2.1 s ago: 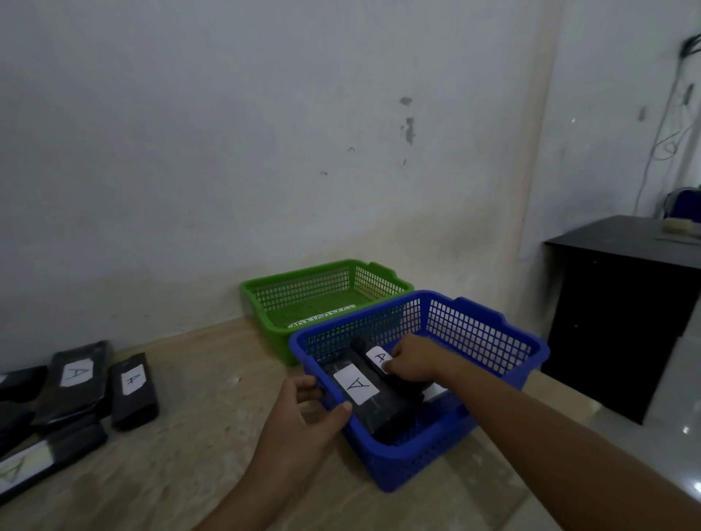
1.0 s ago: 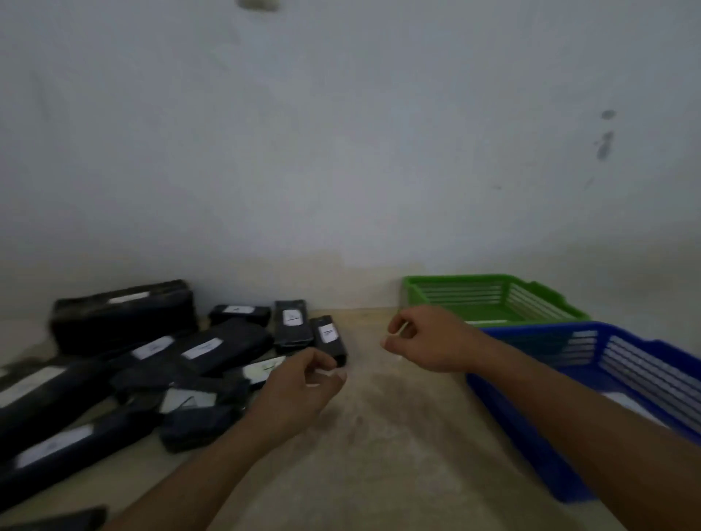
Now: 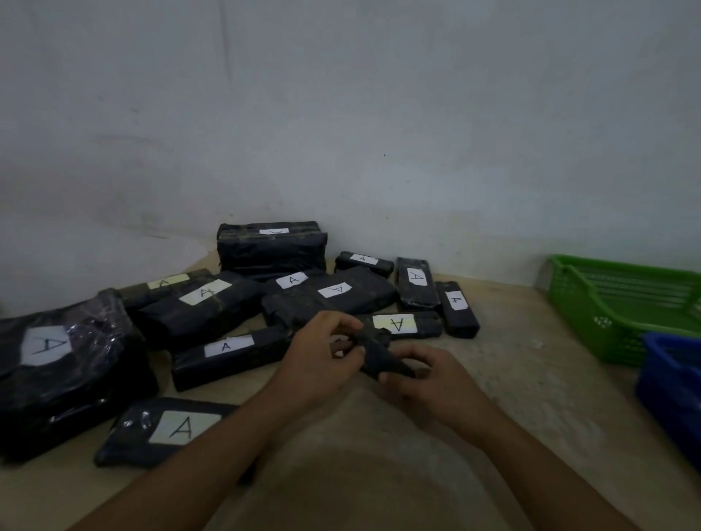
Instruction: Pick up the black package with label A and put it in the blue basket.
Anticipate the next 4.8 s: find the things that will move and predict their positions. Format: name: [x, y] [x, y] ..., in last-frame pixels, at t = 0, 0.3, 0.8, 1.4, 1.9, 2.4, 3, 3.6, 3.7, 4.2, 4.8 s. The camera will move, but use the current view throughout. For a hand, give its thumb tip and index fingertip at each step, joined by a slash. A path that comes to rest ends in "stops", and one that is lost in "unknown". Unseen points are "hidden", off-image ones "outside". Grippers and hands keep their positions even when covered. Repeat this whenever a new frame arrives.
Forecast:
small short black package with white A label: [378, 357] [463, 352] [465, 364] [475, 366] [473, 383] [475, 392] [475, 352] [474, 358] [473, 356] [477, 360] [474, 355]
left hand: [364, 349]/[365, 327] [442, 350]/[431, 334] [449, 370]/[452, 342] [453, 354]/[441, 342] [458, 363]/[463, 350] [461, 364]/[468, 360] [442, 358]/[438, 347] [451, 352]/[460, 354] [454, 354]/[460, 350] [453, 357]/[457, 347] [445, 349]/[445, 336]
right hand: [384, 381]/[386, 363] [462, 383]/[465, 357] [472, 370]/[469, 347] [479, 365]/[482, 366] [476, 372]/[472, 352] [480, 374]/[473, 379] [491, 362]/[488, 376] [484, 366]/[489, 369] [485, 365]/[489, 365] [490, 360]/[491, 375] [478, 369]/[485, 343]

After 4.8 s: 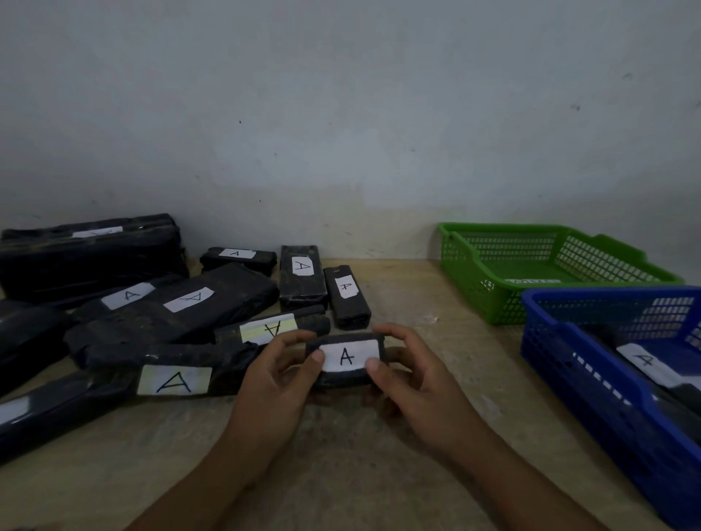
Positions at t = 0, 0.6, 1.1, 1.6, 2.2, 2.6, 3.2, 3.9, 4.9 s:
small short black package with white A label: [346, 359] [356, 362] [356, 358] [352, 374] [357, 372] [358, 363] [351, 362] [481, 346] outside
left hand: [321, 353]/[321, 336] [332, 373]/[330, 340] [348, 384]/[344, 341] [339, 367]/[340, 345] [338, 372]/[343, 348] [339, 381]/[343, 340] [334, 376]/[324, 333] [448, 374]/[435, 347] outside/[692, 406]
right hand: [360, 372]/[368, 336] [363, 385]/[368, 338] [379, 358]/[373, 336] [376, 369]/[361, 358] [372, 376]/[363, 358] [383, 352]/[370, 353] [375, 379]/[375, 335] [514, 350]/[540, 337] outside

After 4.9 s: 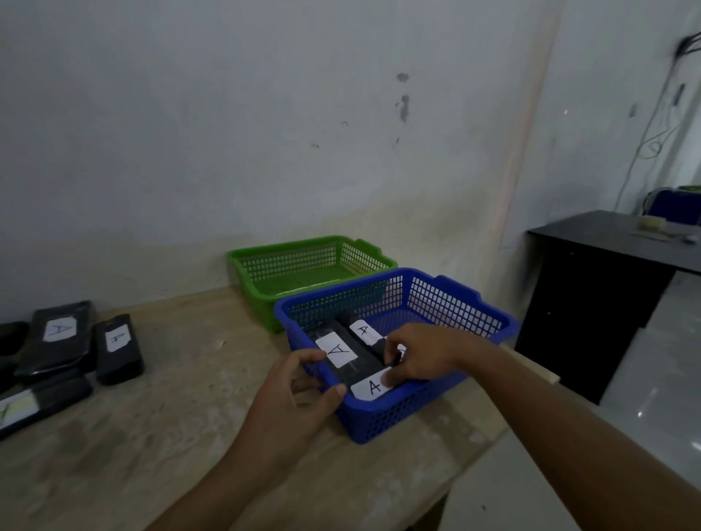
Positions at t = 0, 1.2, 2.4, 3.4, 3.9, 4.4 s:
long black package with yellowish A label: outside outside [48, 403] [80, 429] [81, 418] [76, 413]
left hand: [341, 393]/[329, 361] [112, 403]/[100, 379] outside outside outside outside
right hand: [377, 380]/[387, 369] [147, 380]/[184, 362] [85, 370]/[80, 376] [126, 394]/[106, 409] [137, 405]/[114, 414] [83, 431]/[90, 375]

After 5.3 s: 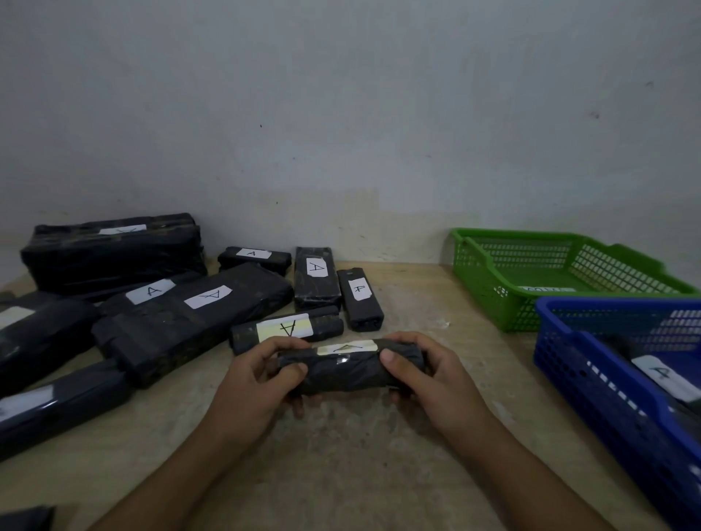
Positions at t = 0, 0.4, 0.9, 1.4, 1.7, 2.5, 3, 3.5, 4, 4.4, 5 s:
long black package with yellowish A label: [348, 367] [343, 368] [342, 361] [343, 349] [346, 358] [347, 360] [344, 363] [340, 371] [343, 364] [364, 331] [347, 356]
left hand: [300, 368]/[311, 355] [299, 363]/[310, 350] [292, 364]/[305, 348] [302, 361]/[309, 344] [300, 356]/[309, 347] [304, 350]/[309, 338] [293, 356]/[301, 335] [290, 369]/[301, 336] [296, 353]/[305, 339] [317, 360]/[303, 322] [346, 401]/[341, 332]
right hand: [383, 358]/[377, 348] [393, 360]/[374, 353] [392, 362]/[373, 348] [397, 339]/[378, 347] [386, 354]/[376, 347] [393, 358]/[383, 342] [386, 366]/[378, 347] [392, 351]/[375, 344] [394, 360]/[376, 366] [395, 343]/[392, 328] [366, 392]/[349, 358]

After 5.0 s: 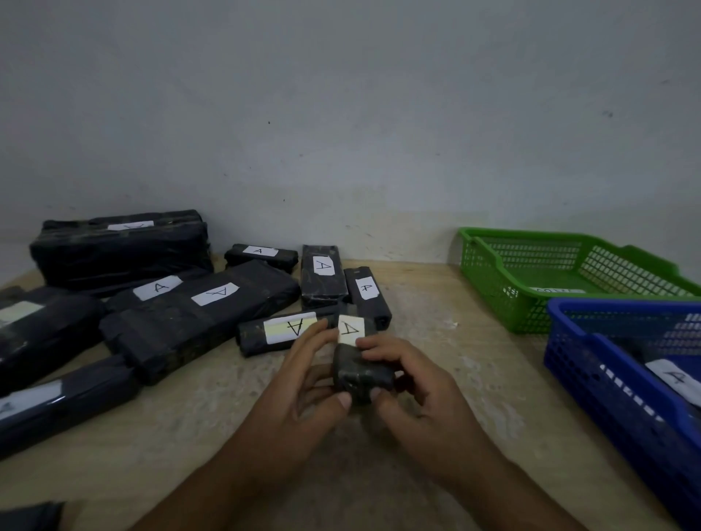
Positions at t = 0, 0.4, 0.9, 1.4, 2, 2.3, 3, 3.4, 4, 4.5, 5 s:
long black package with yellowish A label: [357, 356] [354, 360] [357, 357] [351, 348] [364, 326] [338, 339] [358, 353] [361, 354] [362, 349] [373, 349] [363, 351]
left hand: [355, 402]/[350, 332] [354, 400]/[365, 347] [351, 398]/[367, 347] [297, 371]/[325, 355] [301, 345]/[299, 329] [357, 391]/[359, 334] [342, 392]/[359, 348] [357, 401]/[364, 346] [348, 397]/[366, 353] [330, 397]/[364, 360] [318, 368]/[341, 341]
right hand: [375, 392]/[359, 358] [364, 393]/[356, 370] [360, 397]/[355, 374] [418, 330]/[422, 316] [390, 365]/[398, 348] [361, 398]/[362, 373] [353, 400]/[346, 373] [361, 402]/[355, 378] [359, 401]/[355, 379] [377, 356]/[394, 319] [410, 339]/[415, 314]

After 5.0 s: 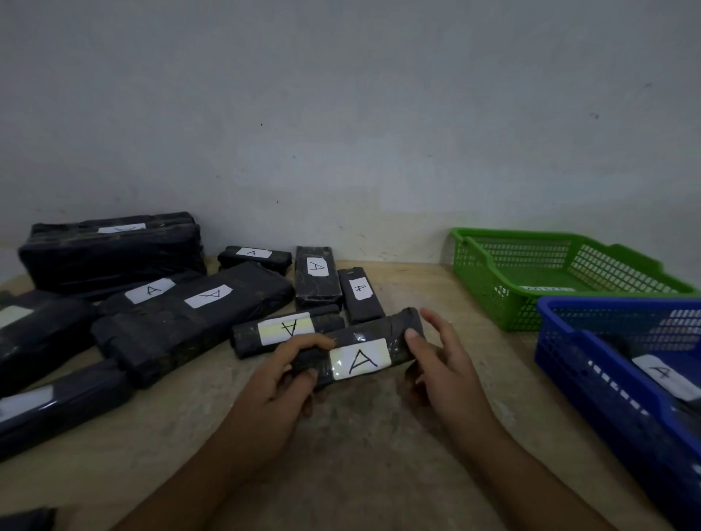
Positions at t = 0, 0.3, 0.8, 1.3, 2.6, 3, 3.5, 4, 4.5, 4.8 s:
long black package with yellowish A label: [357, 351] [346, 352] [353, 355] [349, 350] outside outside outside outside hidden hidden
left hand: [313, 369]/[336, 342] [292, 350]/[303, 330] [305, 351]/[310, 331] [299, 351]/[301, 332] [590, 389]/[599, 370] [645, 402]/[635, 369] [665, 417]/[639, 375] [518, 374]/[497, 341] [98, 444]/[119, 410] outside
right hand: [404, 339]/[408, 314] [396, 350]/[387, 353] [402, 338]/[397, 358] [401, 346]/[388, 345] outside outside outside [619, 296]/[631, 292] [156, 434]/[189, 405] outside

